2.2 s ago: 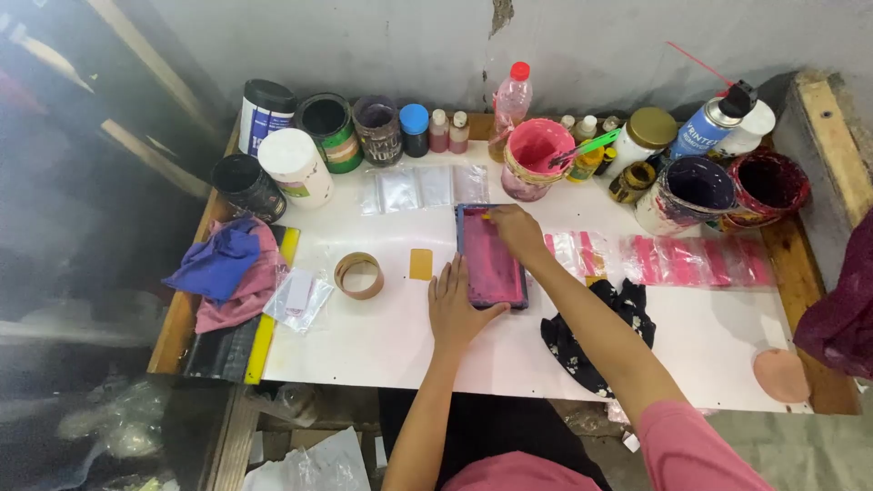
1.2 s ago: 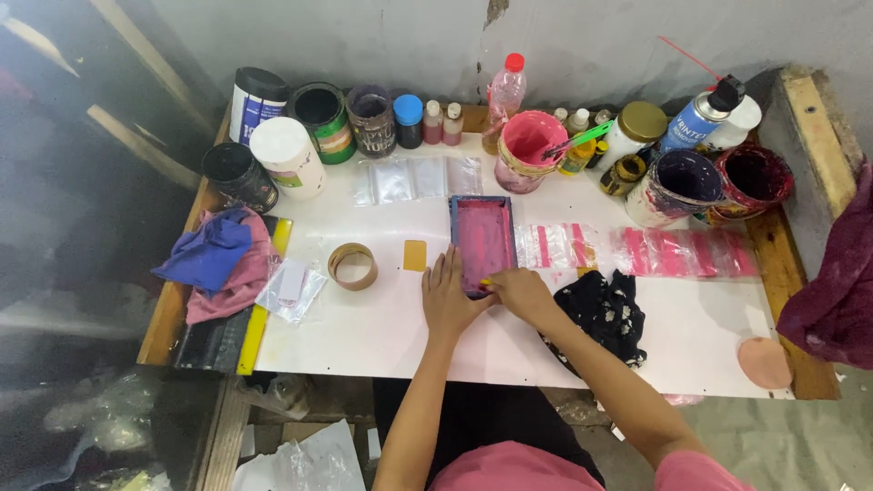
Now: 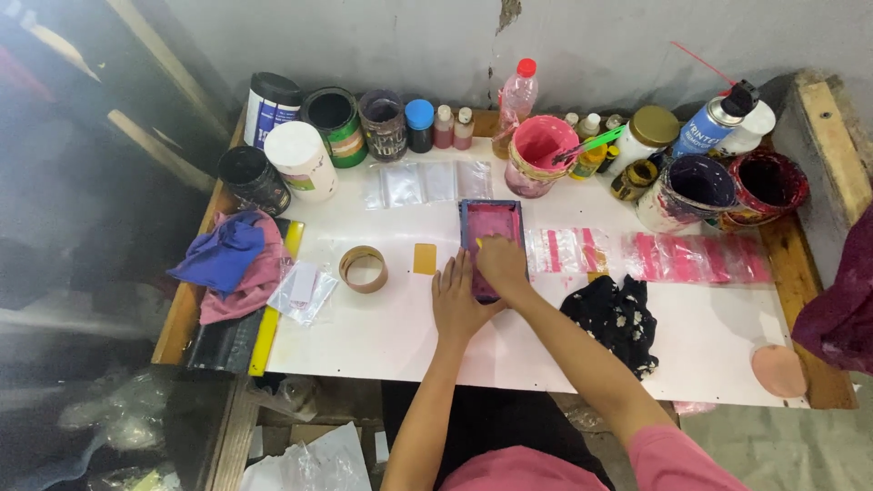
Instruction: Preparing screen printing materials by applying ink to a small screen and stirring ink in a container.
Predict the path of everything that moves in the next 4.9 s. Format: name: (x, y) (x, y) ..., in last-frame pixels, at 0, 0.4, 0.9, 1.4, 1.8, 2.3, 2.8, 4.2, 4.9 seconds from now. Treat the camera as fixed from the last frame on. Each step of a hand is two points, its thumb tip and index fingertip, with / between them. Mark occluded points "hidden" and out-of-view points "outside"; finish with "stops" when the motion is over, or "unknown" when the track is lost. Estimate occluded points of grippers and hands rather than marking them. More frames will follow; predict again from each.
small yellow squeegee: (482, 243) (481, 228) (485, 209) (484, 241) (484, 276) (494, 221) (497, 280) (491, 239) (485, 269)
right hand: (479, 243)/(485, 248) (482, 229)/(486, 234) (485, 210)/(485, 213) (494, 243)/(483, 239) (496, 283)/(483, 280) (500, 223)/(492, 224) (497, 294)/(497, 281) (496, 242)/(487, 243) (495, 276)/(483, 269)

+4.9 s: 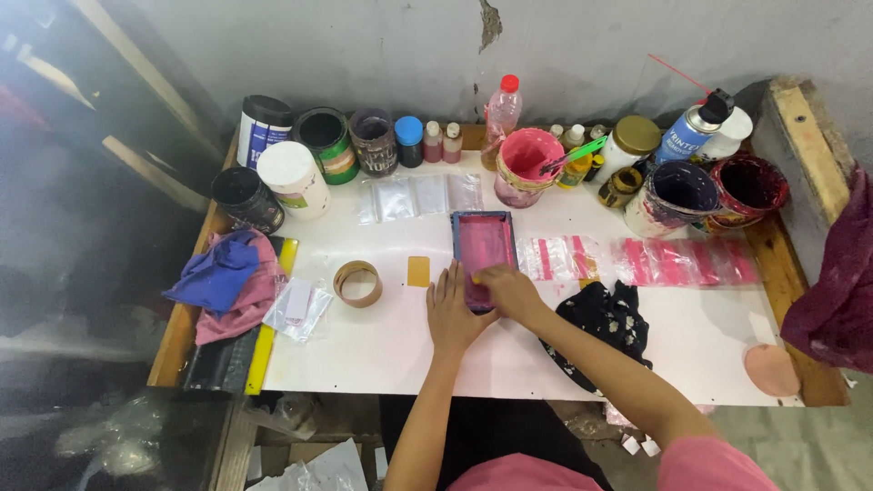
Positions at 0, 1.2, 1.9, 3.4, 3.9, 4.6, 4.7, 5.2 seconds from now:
small yellow squeegee: (477, 280) (490, 289) hidden (477, 250) (479, 281) (482, 246) (478, 259) (479, 242)
right hand: (488, 286)/(476, 279) (497, 303)/(490, 289) (474, 244)/(478, 251) (477, 256)/(472, 248) (482, 291)/(481, 279) (483, 253)/(483, 250) (481, 264)/(480, 261) (482, 245)/(481, 243)

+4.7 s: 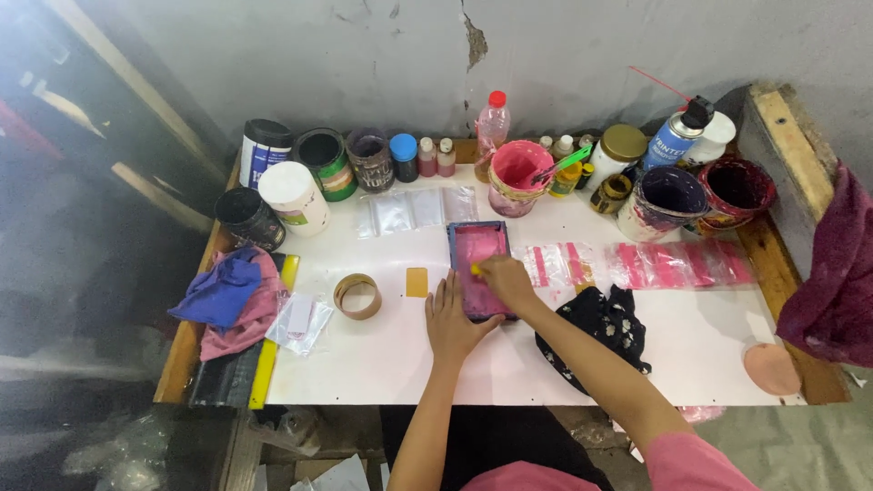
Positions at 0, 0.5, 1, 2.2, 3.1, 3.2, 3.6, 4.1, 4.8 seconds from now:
small yellow squeegee: (476, 269) (477, 252) (466, 238) (482, 248) (481, 234) (480, 229) (484, 264) (485, 260) (482, 293)
right hand: (479, 274)/(478, 271) (479, 254)/(478, 253) (467, 240)/(465, 241) (490, 248)/(481, 249) (479, 240)/(476, 240) (477, 231)/(477, 233) (492, 267)/(483, 268) (487, 264)/(487, 267) (490, 295)/(483, 293)

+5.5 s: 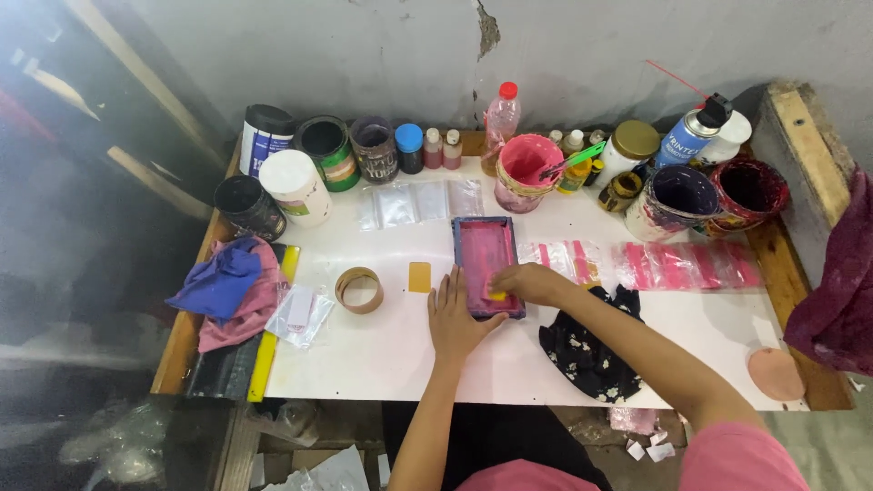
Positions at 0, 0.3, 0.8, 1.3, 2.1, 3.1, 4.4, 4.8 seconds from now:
small yellow squeegee: (498, 295) (486, 275) (488, 275) (476, 237) (478, 300) (487, 276) hidden (481, 237)
right hand: (503, 289)/(489, 292) (491, 270)/(479, 274) (498, 266)/(482, 271) (480, 239)/(472, 238) (487, 304)/(478, 302) (495, 282)/(487, 276) (476, 237)/(482, 247) (480, 245)/(488, 251)

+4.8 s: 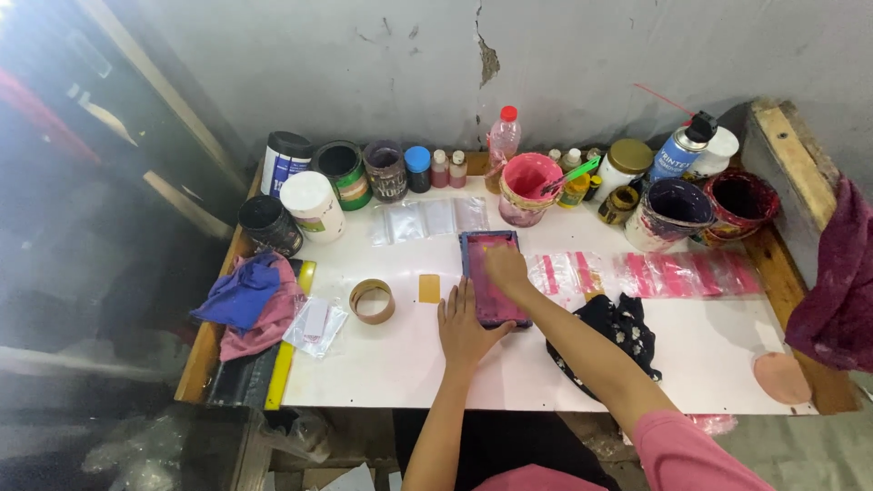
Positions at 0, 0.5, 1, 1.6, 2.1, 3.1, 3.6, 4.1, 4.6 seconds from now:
small yellow squeegee: (487, 250) (484, 260) (487, 298) (486, 245) (486, 292) (496, 289) (485, 249) (482, 279) (486, 316)
right hand: (487, 257)/(494, 263) (489, 265)/(487, 264) (491, 305)/(488, 299) (487, 249)/(484, 249) (496, 295)/(485, 291) (504, 292)/(495, 291) (491, 250)/(480, 251) (490, 280)/(479, 278) (496, 318)/(487, 319)

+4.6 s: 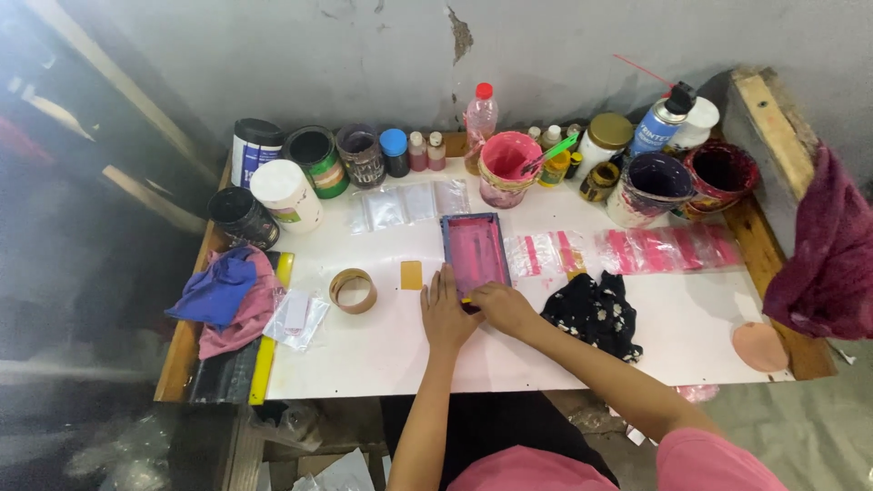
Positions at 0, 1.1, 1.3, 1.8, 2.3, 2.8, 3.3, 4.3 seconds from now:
small screen printing frame with pink ink: (476, 259) (476, 261) (476, 259) (476, 255) (474, 254) (433, 255) (351, 280) (338, 284)
small yellow squeegee: (468, 300) (473, 298) (473, 298) (470, 297) (466, 298) (425, 304) (357, 324) (354, 323)
left hand: (488, 306)/(449, 265) (456, 272)/(445, 266) (455, 273)/(445, 265) (453, 269)/(445, 261) (449, 267)/(442, 260) (406, 273)/(397, 264) (328, 305)/(318, 301) (314, 308)/(304, 304)
right hand: (478, 301)/(470, 302) (574, 278)/(589, 265) (573, 280)/(588, 264) (574, 278)/(590, 264) (575, 279)/(590, 265) (575, 278)/(591, 264) (567, 278)/(582, 259) (379, 321)/(384, 294)

